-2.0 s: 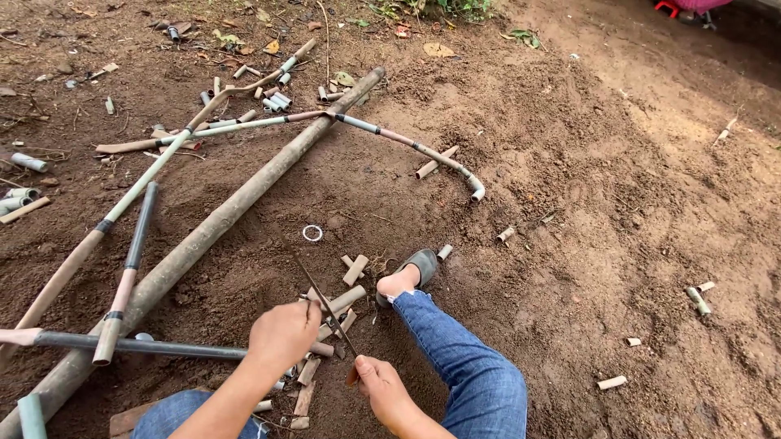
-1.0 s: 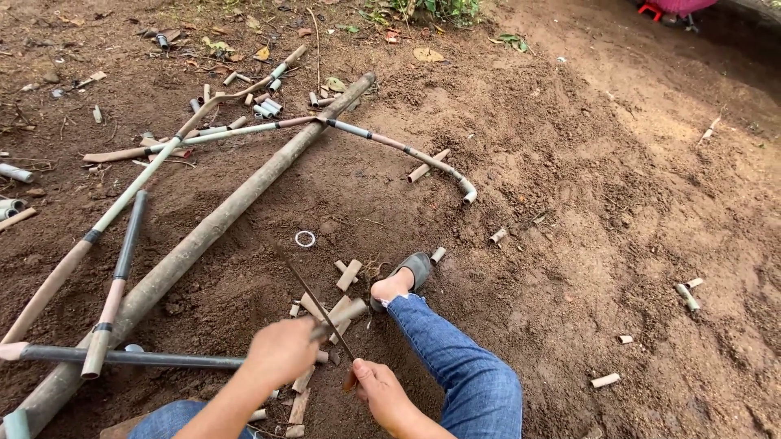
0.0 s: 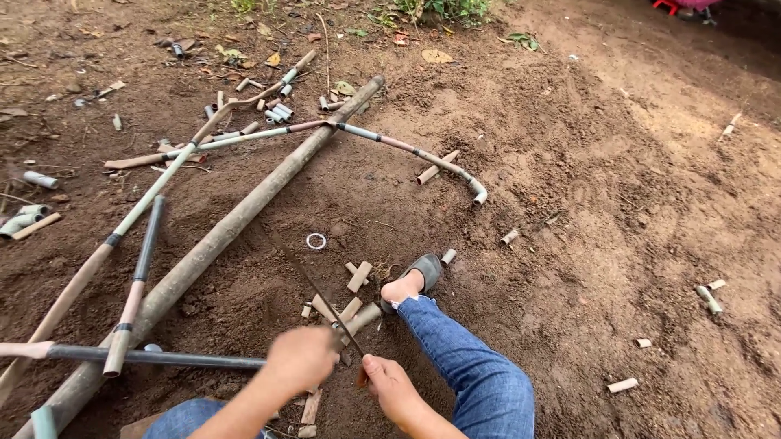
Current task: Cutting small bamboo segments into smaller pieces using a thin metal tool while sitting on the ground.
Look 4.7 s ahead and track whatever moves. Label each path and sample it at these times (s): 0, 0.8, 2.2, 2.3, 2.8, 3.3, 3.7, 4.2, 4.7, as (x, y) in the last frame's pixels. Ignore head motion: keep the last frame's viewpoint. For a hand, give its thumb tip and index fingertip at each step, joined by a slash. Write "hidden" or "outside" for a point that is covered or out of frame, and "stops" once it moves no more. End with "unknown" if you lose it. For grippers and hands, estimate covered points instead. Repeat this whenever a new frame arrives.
long thin metal blade: (336, 316) (329, 306) (340, 306) (345, 297) (340, 309) (337, 320) (336, 319) (340, 320) (338, 312)
short gray-brown tube segment: (354, 324) (341, 318) (297, 267) (293, 264) (299, 259) (300, 264) (295, 263) (299, 261) (308, 270)
left hand: (331, 342)/(321, 349) (329, 336)/(319, 346) (286, 287)/(290, 289) (280, 284)/(286, 283) (282, 283)/(294, 287) (280, 284)/(294, 295) (276, 283)/(290, 294) (280, 281)/(290, 297) (293, 303)/(309, 293)
right hand: (369, 357)/(360, 388) (368, 357)/(360, 387) (375, 359)/(364, 381) (381, 357)/(367, 377) (380, 369)/(364, 383) (378, 379)/(361, 379) (391, 398)/(378, 365) (394, 386)/(381, 362) (390, 378)/(377, 358)

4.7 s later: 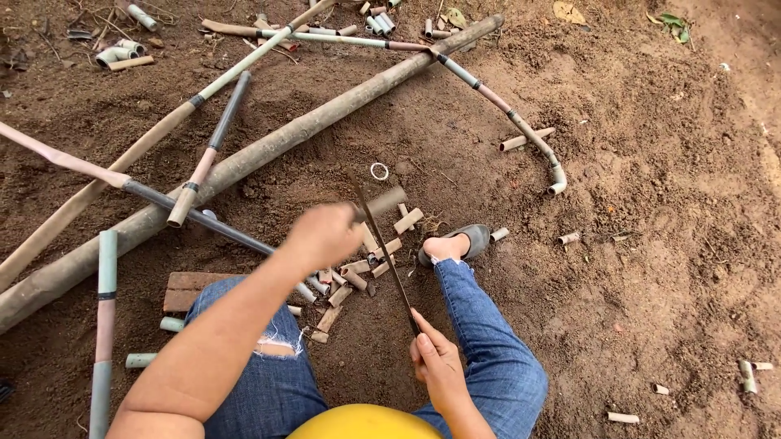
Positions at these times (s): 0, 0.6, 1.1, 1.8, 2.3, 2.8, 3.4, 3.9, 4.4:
long thin metal blade: (387, 256) (384, 249) (386, 246) (385, 248) (387, 250) (383, 253) (390, 244) (380, 255) (372, 222)
short gray-brown tube segment: (376, 206) (381, 224) (402, 262) (402, 263) (398, 254) (388, 235) (409, 263) (379, 226) (366, 203)
left hand: (353, 234)/(368, 230) (360, 248)/(354, 256) (376, 270)/(368, 276) (379, 270)/(367, 280) (380, 268)/(369, 273) (367, 257)/(359, 260) (371, 268)/(402, 252) (355, 238)/(348, 249) (354, 216)/(342, 227)
right hand: (419, 337)/(411, 313) (415, 330)/(408, 306) (413, 327)/(407, 303) (408, 328)/(403, 305) (408, 329)/(403, 306) (408, 331)/(403, 308) (410, 325)/(404, 302) (407, 326)/(400, 302) (402, 306)/(401, 263)

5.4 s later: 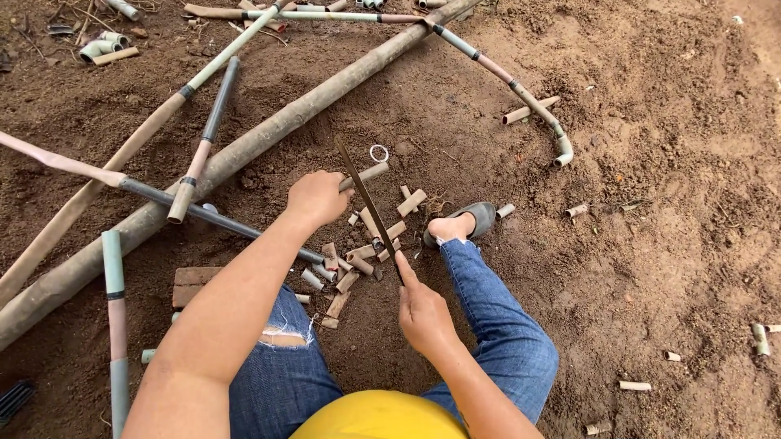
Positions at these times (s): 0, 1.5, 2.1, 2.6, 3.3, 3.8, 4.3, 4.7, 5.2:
long thin metal blade: (371, 209) (377, 195) (372, 191) (377, 195) (381, 212) (377, 211) (371, 223) stops
short gray-brown tube segment: (361, 177) (382, 190) (374, 181) (388, 213) (391, 209) (380, 194) (361, 188) (377, 202) (367, 197)
left hand: (348, 195)/(340, 193) (366, 206)/(352, 213) (356, 197)/(344, 211) (360, 225)/(352, 230) (363, 232)/(360, 238) (356, 214)/(348, 219) (337, 206)/(333, 212) (351, 205)/(340, 223) (349, 206)/(339, 223)
right hand: (409, 288)/(401, 251) (413, 284)/(407, 242) (404, 292)/(404, 247) (405, 288)/(403, 245) (406, 295)/(406, 250) (404, 299)/(402, 253) (401, 307)/(401, 261) stops

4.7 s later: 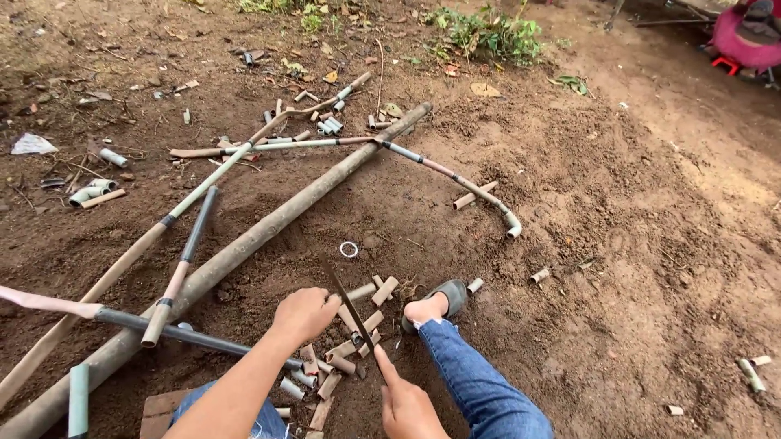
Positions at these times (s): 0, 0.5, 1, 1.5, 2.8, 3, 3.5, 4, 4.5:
short gray-brown tube segment: (354, 295) (345, 291) (356, 304) (366, 315) (347, 288) (351, 287) (335, 294) (332, 289) (346, 290)
left hand: (331, 301)/(322, 320) (329, 302)/(322, 320) (341, 314)/(331, 332) (345, 319)/(334, 337) (334, 304)/(323, 322) (335, 310)/(323, 317) (331, 309)/(316, 333) (312, 314)/(304, 323) (326, 310)/(319, 310)

